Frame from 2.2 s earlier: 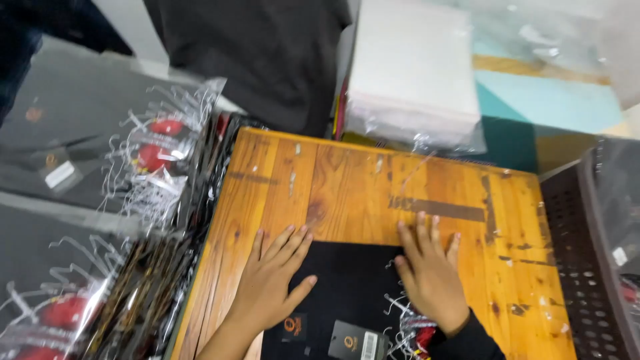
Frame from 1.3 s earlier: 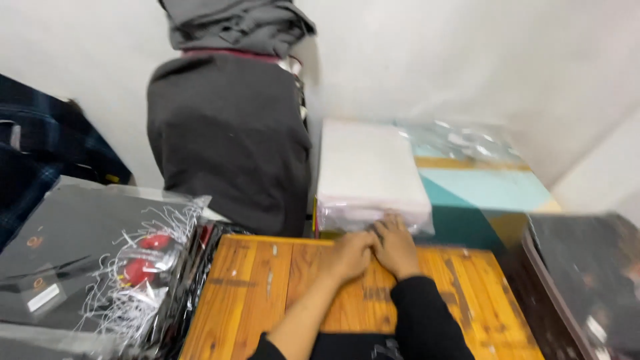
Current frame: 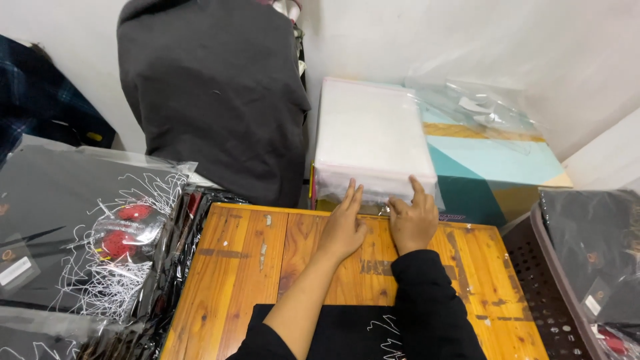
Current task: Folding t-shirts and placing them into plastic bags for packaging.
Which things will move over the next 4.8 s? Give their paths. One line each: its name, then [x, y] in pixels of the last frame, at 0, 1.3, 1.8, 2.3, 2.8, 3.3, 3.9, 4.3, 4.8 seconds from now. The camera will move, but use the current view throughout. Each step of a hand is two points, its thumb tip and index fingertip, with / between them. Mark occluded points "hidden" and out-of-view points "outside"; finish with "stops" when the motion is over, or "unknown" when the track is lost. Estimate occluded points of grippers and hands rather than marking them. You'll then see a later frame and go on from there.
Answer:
folded black printed t-shirt: [345, 334] [345, 334] [345, 334] [345, 334] [345, 334] [345, 334] outside outside outside
clear plastic bag: hidden [329, 309] [332, 324] [345, 325] [308, 311] [278, 316] [265, 286] [273, 279] [276, 292]
left hand: [361, 226]/[362, 186] outside outside [386, 344]/[405, 303] [267, 305]/[264, 264] outside/[342, 348] [319, 310]/[323, 279] [329, 321]/[339, 289] [337, 345]/[351, 313]
right hand: [392, 200]/[392, 203] outside/[342, 353] outside outside [397, 354]/[369, 327] [390, 330]/[365, 311] outside/[381, 338] outside [409, 349]/[410, 346]

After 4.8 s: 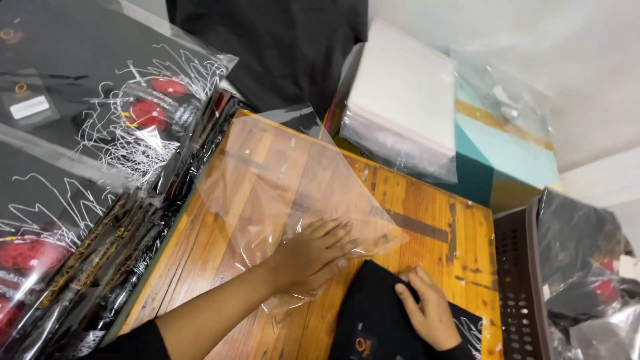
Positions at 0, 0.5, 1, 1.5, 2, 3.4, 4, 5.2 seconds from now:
folded black printed t-shirt: [400, 325] [388, 317] [394, 309] [400, 310] [411, 306] [383, 313] [381, 317] [367, 330]
clear plastic bag: [295, 205] [297, 211] [306, 218] [313, 217] [321, 219] [307, 219] [313, 220] [363, 229]
left hand: [344, 262]/[359, 240] [350, 277]/[366, 251] [346, 299]/[345, 281] [300, 335]/[290, 313] [312, 324]/[305, 318] [286, 331]/[285, 346] [295, 325]/[298, 336] [282, 285]/[279, 293]
right hand: [397, 284]/[396, 283] [388, 258]/[388, 257] [402, 278]/[413, 271] outside/[333, 334] [338, 349]/[332, 325] [411, 230]/[412, 234] [405, 228]/[403, 227] [427, 296]/[423, 294]

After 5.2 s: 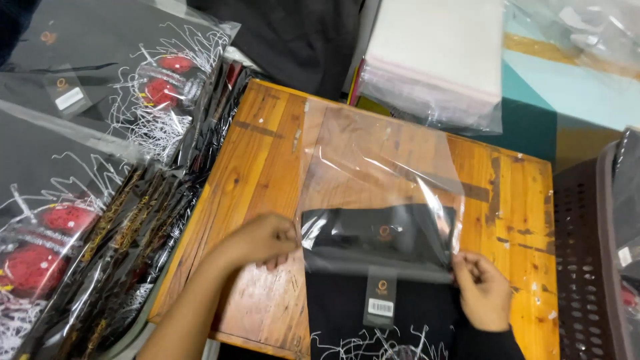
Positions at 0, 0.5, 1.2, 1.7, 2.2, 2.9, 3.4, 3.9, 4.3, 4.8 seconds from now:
folded black printed t-shirt: [380, 290] [386, 292] [386, 293] [399, 304] [387, 236] [384, 226] [385, 216] [380, 195] stops
clear plastic bag: [380, 190] [385, 197] [385, 208] [401, 243] [393, 187] [387, 212] [385, 207] [380, 200] stops
left hand: [295, 247]/[292, 254] [306, 239]/[306, 248] [309, 260]/[306, 272] [312, 305]/[303, 318] [307, 213]/[305, 221] [299, 229]/[292, 240] [296, 232]/[289, 244] [294, 240]/[295, 248] [289, 245]/[289, 252] [288, 244]/[290, 241]
right hand: [458, 258]/[454, 257] [472, 248]/[464, 251] [472, 263]/[466, 263] [490, 319]/[484, 322] [469, 241]/[466, 254] [468, 266]/[466, 281] [463, 275]/[454, 282] [461, 275]/[459, 268] [456, 292]/[449, 282] [465, 287]/[457, 284]

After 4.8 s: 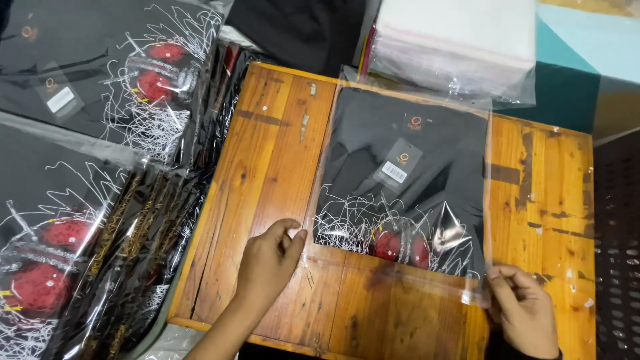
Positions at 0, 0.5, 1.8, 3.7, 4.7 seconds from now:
folded black printed t-shirt: [402, 182] [402, 195] [395, 213] [388, 250] [405, 217]
clear plastic bag: [402, 187] [402, 192] [395, 210] [388, 247] [401, 230]
left hand: [302, 238]/[304, 235] [309, 240]/[309, 240] [333, 278]/[310, 246] [286, 296]/[290, 302] [395, 239]/[389, 186]
right hand: [493, 275]/[484, 272] [510, 285]/[506, 286] [441, 314]/[500, 284] unknown

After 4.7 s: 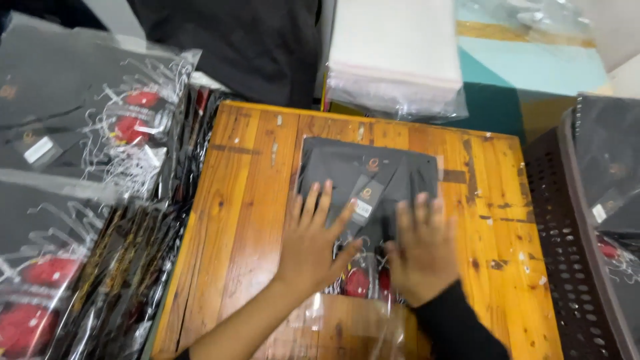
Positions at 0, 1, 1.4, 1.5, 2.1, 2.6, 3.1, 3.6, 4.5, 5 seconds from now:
folded black printed t-shirt: [368, 220] [363, 218] [363, 213] [363, 214] [367, 217] [369, 230] [365, 234] [375, 233] [430, 132] [362, 213]
clear plastic bag: [366, 232] [362, 227] [362, 226] [362, 227] [366, 229] [383, 234] [379, 230] [374, 221] [443, 107] [361, 227]
left hand: [362, 241]/[352, 196] [367, 196]/[356, 155] [364, 197]/[356, 149] [364, 212]/[366, 164] [354, 262]/[355, 220] [361, 238]/[345, 210] [347, 207]/[324, 182] [313, 157]/[298, 155] [294, 108]/[304, 92] [297, 231]/[301, 197]
right hand: [393, 243]/[403, 203] [383, 195]/[395, 160] [385, 196]/[398, 160] [396, 210]/[405, 171] [389, 283]/[393, 241] [462, 234]/[477, 206] [413, 297]/[419, 266] [453, 188]/[460, 184] [596, 150]/[586, 134] [465, 258]/[457, 227]

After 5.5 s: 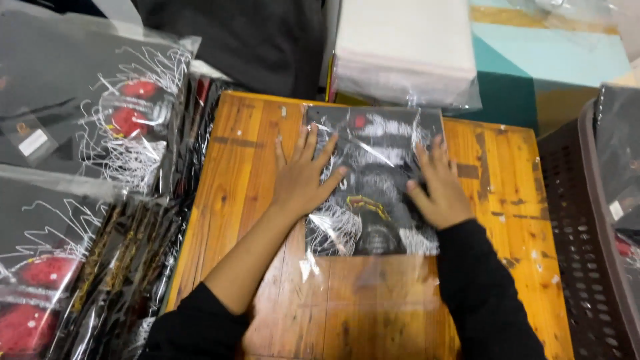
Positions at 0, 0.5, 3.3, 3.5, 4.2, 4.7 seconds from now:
left hand: [344, 173]/[339, 138] [296, 340]/[305, 299] [307, 323]/[313, 307] [305, 314]/[312, 301] [311, 299]/[322, 282] [307, 287]/[316, 279]
right hand: [409, 187]/[418, 149] [397, 315]/[395, 277] outside [515, 291]/[505, 270] [472, 285]/[470, 271] [474, 277]/[470, 268]

